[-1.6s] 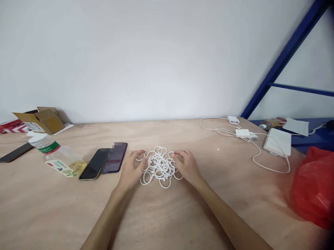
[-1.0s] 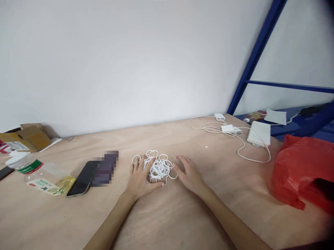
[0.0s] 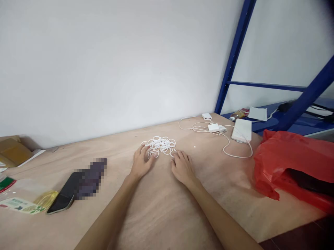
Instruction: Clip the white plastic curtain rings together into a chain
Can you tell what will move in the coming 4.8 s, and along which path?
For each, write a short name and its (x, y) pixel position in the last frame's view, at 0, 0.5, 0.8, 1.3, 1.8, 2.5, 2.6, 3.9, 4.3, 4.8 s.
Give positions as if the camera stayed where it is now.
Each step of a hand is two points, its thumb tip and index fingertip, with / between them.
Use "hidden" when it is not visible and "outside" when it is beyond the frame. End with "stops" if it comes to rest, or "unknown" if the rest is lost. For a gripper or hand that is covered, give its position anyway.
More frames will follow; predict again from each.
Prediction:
white plastic curtain ring: hidden hidden (150, 157) (128, 168) (132, 173) (131, 176) (132, 177) (123, 174) stops
white plastic curtain ring: hidden hidden hidden (147, 159) (147, 159) (147, 159) (147, 159) (135, 168) (135, 176) (136, 174)
left hand: (153, 155)/(150, 147) (143, 178)/(144, 168) (143, 178)/(143, 169) (132, 170)/(138, 169) (139, 179)/(142, 178) (141, 178)/(145, 173) (141, 178)/(145, 173) (136, 171)/(138, 166) (137, 177)/(136, 174) (137, 176)/(134, 170)
right hand: (173, 160)/(172, 154) (156, 159)/(155, 154) (156, 158)/(153, 158) (137, 173)/(135, 172) (136, 169)/(135, 166) (137, 168)/(137, 172) (138, 168)/(138, 172) (136, 170)/(136, 170) (137, 167)/(135, 169) (154, 159)/(154, 155)

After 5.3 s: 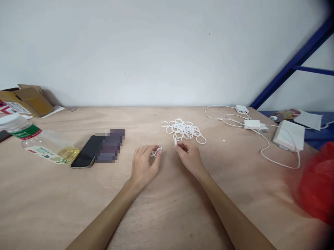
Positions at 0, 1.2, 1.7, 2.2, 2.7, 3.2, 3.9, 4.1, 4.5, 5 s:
white plastic curtain ring: (177, 141) (161, 156) (164, 157) (157, 150) hidden hidden (159, 150) stops
white plastic curtain ring: hidden (177, 138) (177, 138) (174, 145) (161, 155) (165, 155) (168, 152) (169, 152) (169, 157) (166, 164)
left hand: (159, 151)/(160, 149) (164, 160)/(166, 150) (168, 159)/(167, 150) (159, 154)/(158, 141) (165, 157)/(167, 149) (168, 160)/(168, 148) (134, 139)/(122, 130) (138, 139)/(134, 131) (173, 162)/(166, 153) (173, 165)/(164, 159)
right hand: (175, 145)/(175, 148) (166, 148)/(162, 147) (167, 146)/(165, 153) (175, 148)/(173, 149) (168, 153)/(164, 152) (169, 151)/(167, 145) (172, 145)/(170, 146) (172, 144)/(170, 145) (172, 147)/(168, 148) (165, 153)/(164, 157)

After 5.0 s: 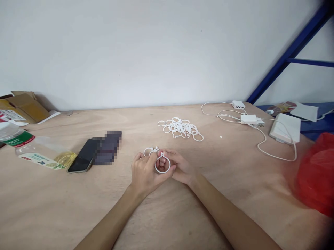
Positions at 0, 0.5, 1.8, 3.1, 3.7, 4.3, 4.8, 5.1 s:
white plastic curtain ring: (162, 164) (160, 165) (159, 152) (157, 154) (153, 149) hidden hidden hidden
white plastic curtain ring: hidden hidden hidden hidden (185, 137) (197, 140) (198, 144) (200, 142)
left hand: (170, 164)/(161, 159) (166, 162)/(161, 160) (164, 156)/(159, 146) (161, 156)/(160, 146) (154, 152)/(153, 142) (159, 157)/(161, 149) (164, 160)/(167, 155) (165, 160)/(167, 156)
right hand: (161, 152)/(160, 157) (159, 152)/(158, 157) (163, 146)/(163, 150) (170, 143)/(168, 142) (184, 136)/(184, 139) (200, 133)/(204, 139) (202, 134)/(203, 140) unknown

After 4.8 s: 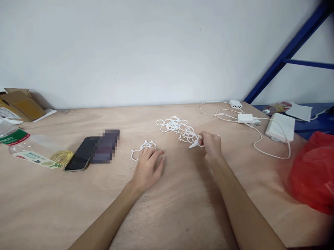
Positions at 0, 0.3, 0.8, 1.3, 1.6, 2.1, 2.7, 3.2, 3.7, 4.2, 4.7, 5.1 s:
white plastic curtain ring: (196, 142) (198, 140) (202, 137) (170, 140) (158, 146) (157, 153) (157, 156) (150, 151) hidden hidden hidden hidden
white plastic curtain ring: hidden hidden hidden hidden hidden hidden hidden (191, 138) (157, 147) (159, 152) (154, 153) (152, 153)
left hand: (162, 159)/(165, 153) (162, 159)/(165, 154) (162, 159)/(166, 155) (164, 158)/(165, 154) (160, 152)/(154, 145) (162, 155)/(159, 150) (161, 157)/(162, 152) (152, 150)/(150, 139) (160, 151)/(160, 147) (162, 154)/(159, 148) (158, 155)/(156, 146) (154, 154)/(153, 142)

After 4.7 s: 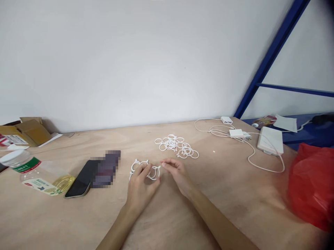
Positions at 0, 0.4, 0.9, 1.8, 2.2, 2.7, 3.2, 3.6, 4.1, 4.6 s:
white plastic curtain ring: hidden (182, 154) (175, 159) (158, 171) (160, 173) (158, 172) (155, 175) hidden hidden hidden
white plastic curtain ring: hidden hidden hidden hidden hidden hidden (187, 156) (171, 151) (154, 168) (158, 175)
left hand: (157, 175)/(155, 166) (154, 174)/(152, 162) (157, 175)/(158, 165) (159, 175)/(154, 166) (163, 177)/(157, 169) (161, 174)/(158, 166) (159, 178)/(157, 163) (158, 173)/(156, 163) (156, 170)/(152, 165) (160, 176)/(160, 171)
right hand: (164, 163)/(162, 163) (181, 158)/(179, 159) unknown

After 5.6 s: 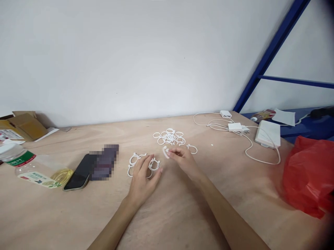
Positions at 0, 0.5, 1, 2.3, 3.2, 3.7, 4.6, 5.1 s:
white plastic curtain ring: (166, 152) (157, 164) (159, 166) hidden hidden hidden hidden hidden
white plastic curtain ring: (192, 149) (192, 149) (192, 149) (156, 162) (156, 165) (156, 166) hidden hidden
white plastic curtain ring: hidden hidden hidden hidden (180, 143) (182, 147) (155, 166) (158, 169)
left hand: (159, 169)/(155, 155) (160, 169)/(156, 165) (160, 170)/(160, 166) (159, 166)/(157, 160) (157, 169)/(157, 156) (157, 169)/(157, 156) (159, 169)/(157, 159) (160, 171)/(161, 166)
right hand: (169, 152)/(168, 156) (160, 157)/(157, 157) (161, 156)/(160, 161) (160, 159)/(159, 165) (176, 150)/(175, 143) (181, 148)/(179, 149) (158, 156)/(156, 159) (159, 156)/(158, 165)

